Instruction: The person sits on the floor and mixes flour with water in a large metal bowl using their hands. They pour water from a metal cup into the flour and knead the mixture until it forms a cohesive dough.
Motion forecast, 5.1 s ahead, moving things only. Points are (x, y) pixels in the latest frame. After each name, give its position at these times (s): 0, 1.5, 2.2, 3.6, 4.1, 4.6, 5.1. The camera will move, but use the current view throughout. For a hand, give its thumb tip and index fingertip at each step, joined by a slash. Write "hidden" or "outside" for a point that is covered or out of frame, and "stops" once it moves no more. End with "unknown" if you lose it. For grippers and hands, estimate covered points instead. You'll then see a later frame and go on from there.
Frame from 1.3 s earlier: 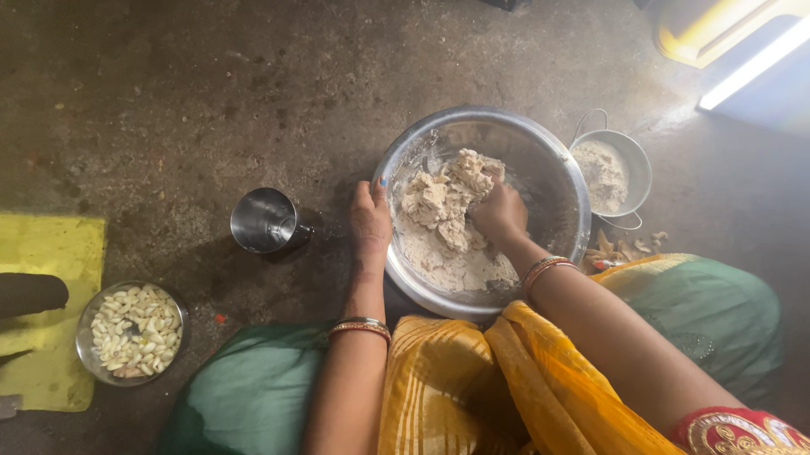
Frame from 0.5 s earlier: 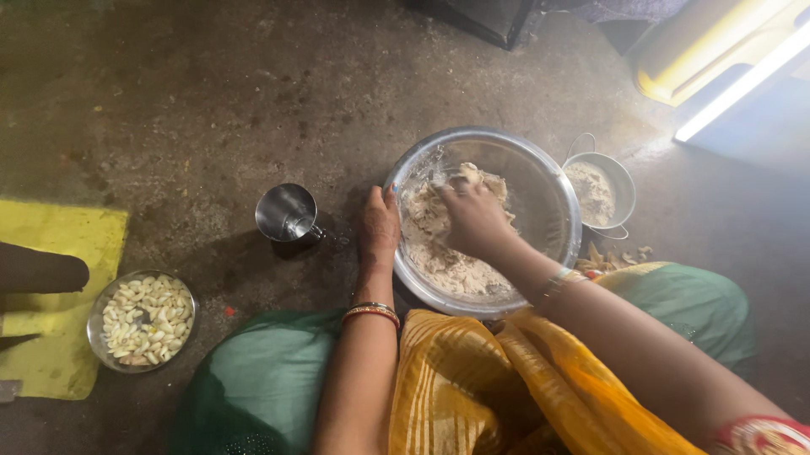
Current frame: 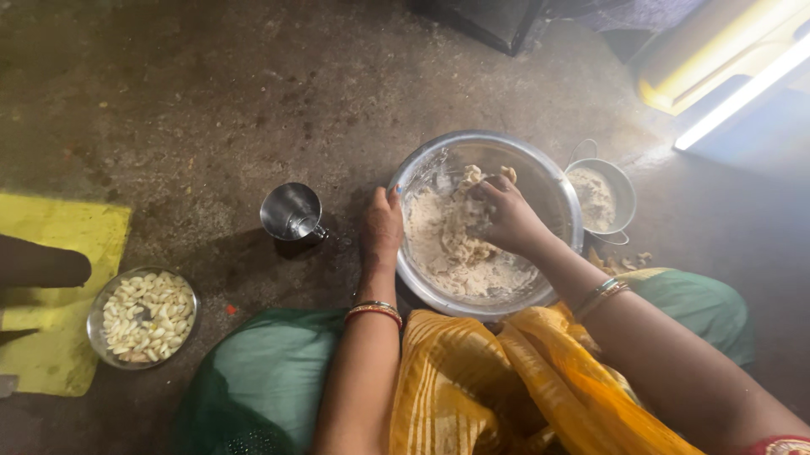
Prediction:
wheat dough: (473, 220) (443, 237) (480, 259) (476, 233) (481, 250) (486, 255) (495, 256)
large steel mixing bowl: (485, 225) (482, 249) (477, 247) (476, 235) (485, 246) stops
left hand: (395, 187)/(388, 198) (405, 196)/(394, 205) (400, 198)/(384, 199) (394, 196)/(377, 202) (408, 198)/(391, 200) stops
right hand: (468, 233)/(470, 191) (457, 239)/(437, 219) (507, 261)/(470, 233) (482, 243)/(489, 209) (484, 241)/(483, 222) (451, 227)/(465, 181) (512, 288)/(469, 256)

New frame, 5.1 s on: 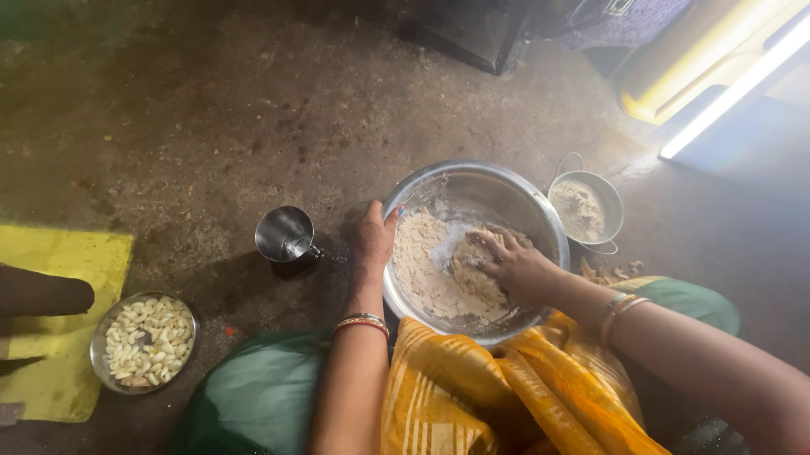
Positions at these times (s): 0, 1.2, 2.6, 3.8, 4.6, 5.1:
wheat dough: (487, 263) (470, 260) (478, 252) (460, 248) (459, 250) (466, 242)
left hand: (400, 208)/(382, 213) (397, 211)/(379, 214) (398, 208)/(383, 215) (405, 221)/(390, 224) stops
right hand: (504, 294)/(462, 264) (490, 281)/(456, 247) (458, 280)/(463, 231) (460, 242)/(447, 210) (474, 264)/(444, 228) (474, 241)/(461, 224)

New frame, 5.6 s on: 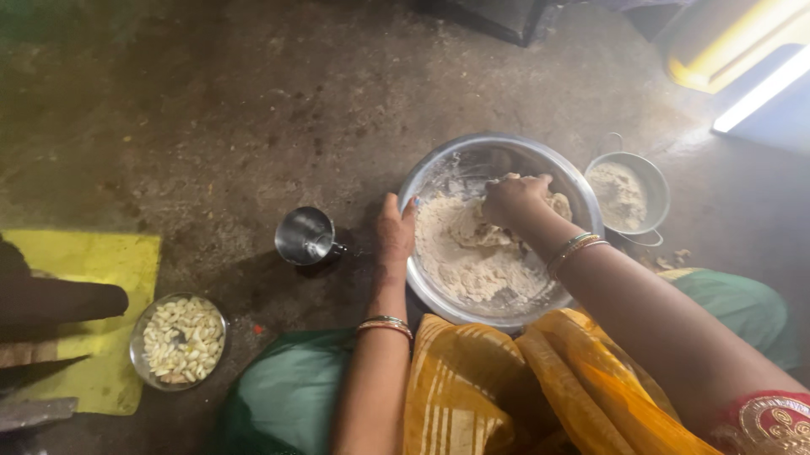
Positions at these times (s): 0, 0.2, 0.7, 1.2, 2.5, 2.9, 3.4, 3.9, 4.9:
wheat dough: (509, 215) (505, 212) (507, 221) (507, 221) (476, 242) (467, 242) (497, 250) (475, 248) (480, 236)
left hand: (414, 201)/(401, 207) (411, 196)/(403, 204) (407, 194)/(400, 199) (410, 195)/(401, 202) (426, 194)/(409, 193) (427, 193)/(410, 193) (427, 190)/(409, 188) (431, 192)/(412, 191) (425, 195)/(407, 193)
right hand: (495, 209)/(492, 191) (460, 194)/(464, 192) (487, 306)/(447, 282) (461, 276)/(438, 265) (475, 243)/(445, 219) (464, 220)/(443, 199) (515, 257)/(482, 216) (497, 277)/(452, 246) (490, 271)/(479, 212)

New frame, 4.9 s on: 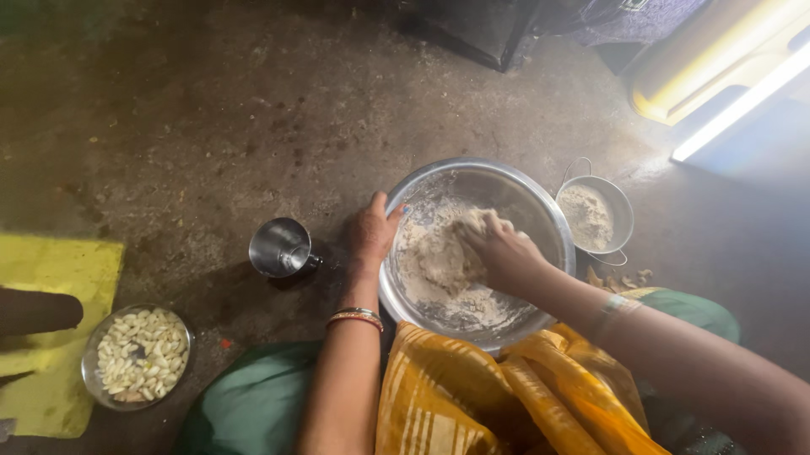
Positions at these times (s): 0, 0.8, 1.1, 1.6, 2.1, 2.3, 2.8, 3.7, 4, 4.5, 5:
wheat dough: (458, 250) (471, 264) (458, 255) (458, 249) (474, 246) (482, 245) (473, 268) (461, 249) (451, 242) (460, 237) (460, 237)
right hand: (468, 285)/(457, 226) (462, 295)/(430, 253) (435, 269)/(422, 238) (440, 247)/(427, 231) (484, 245)/(492, 208) (506, 254)/(514, 195) (459, 256)/(469, 220) (466, 263)/(436, 231) (451, 243)/(430, 218) (462, 232)/(462, 173) (456, 296)/(450, 286)

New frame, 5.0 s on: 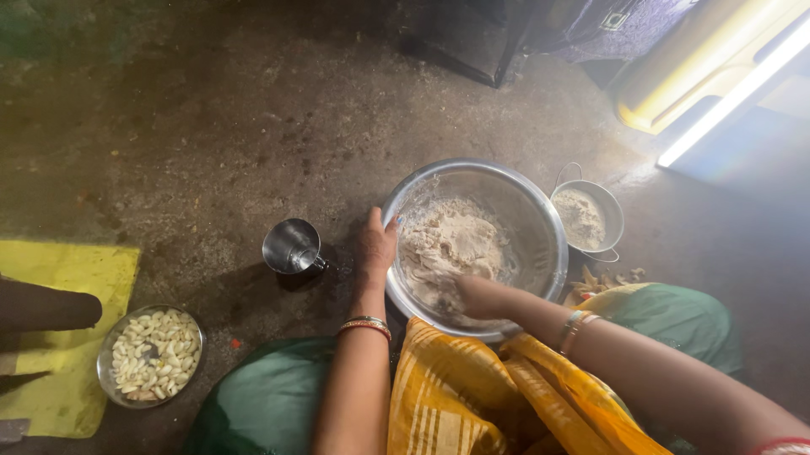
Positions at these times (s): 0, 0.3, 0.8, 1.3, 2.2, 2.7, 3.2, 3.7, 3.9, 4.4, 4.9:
wheat dough: (456, 245) (456, 245) (456, 245) (452, 234) (455, 249) (446, 253) (475, 266) (468, 269) (466, 263) (465, 249) (477, 265)
left hand: (398, 216)/(382, 214) (399, 220)/(384, 218) (403, 221)/(388, 221) (403, 220)/(388, 222) (408, 222)/(392, 221) (407, 217)/(389, 209) (468, 238)/(463, 222) (466, 303)/(452, 237) (466, 294)/(450, 241) (444, 247)/(445, 223) (429, 290)/(462, 242)
right hand: (453, 302)/(447, 293) (410, 293)/(412, 260) (449, 307)/(437, 298) (465, 230)/(464, 188) (437, 245)/(434, 226) (440, 241)/(433, 214) (475, 254)/(464, 237) (475, 289)/(470, 245) (474, 274)/(463, 238) (465, 245)/(466, 224) (475, 287)/(452, 232)

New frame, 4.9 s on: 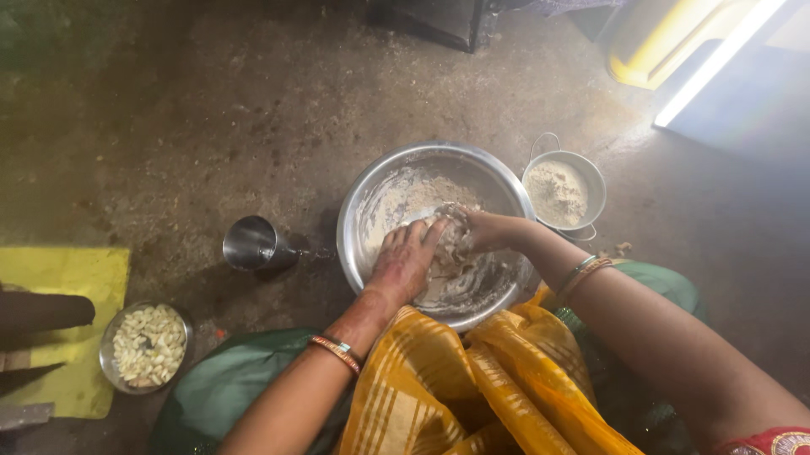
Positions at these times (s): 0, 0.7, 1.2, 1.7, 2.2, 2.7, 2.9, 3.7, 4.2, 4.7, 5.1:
wheat dough: (451, 243) (440, 250) (436, 217) (445, 243) (440, 244) (438, 239) (440, 228) (430, 233) (428, 224) (434, 222) (428, 218)
left hand: (410, 268)/(441, 218) (429, 255)/(426, 228) (423, 207)/(420, 197) (432, 266)/(426, 189) (435, 252)/(434, 224) (433, 218)/(429, 211) (429, 227)/(432, 197) (416, 241)/(412, 224) (412, 226)/(408, 203) (428, 244)/(419, 188) (423, 226)/(420, 200)
right hand: (459, 263)/(437, 206) (447, 256)/(448, 224) (450, 205)/(448, 188) (470, 255)/(441, 222) (452, 253)/(449, 223) (453, 238)/(452, 211) (445, 235)/(446, 203) (434, 242)/(444, 215) (446, 223)/(442, 204) (439, 246)/(437, 195) (434, 237)/(435, 198)

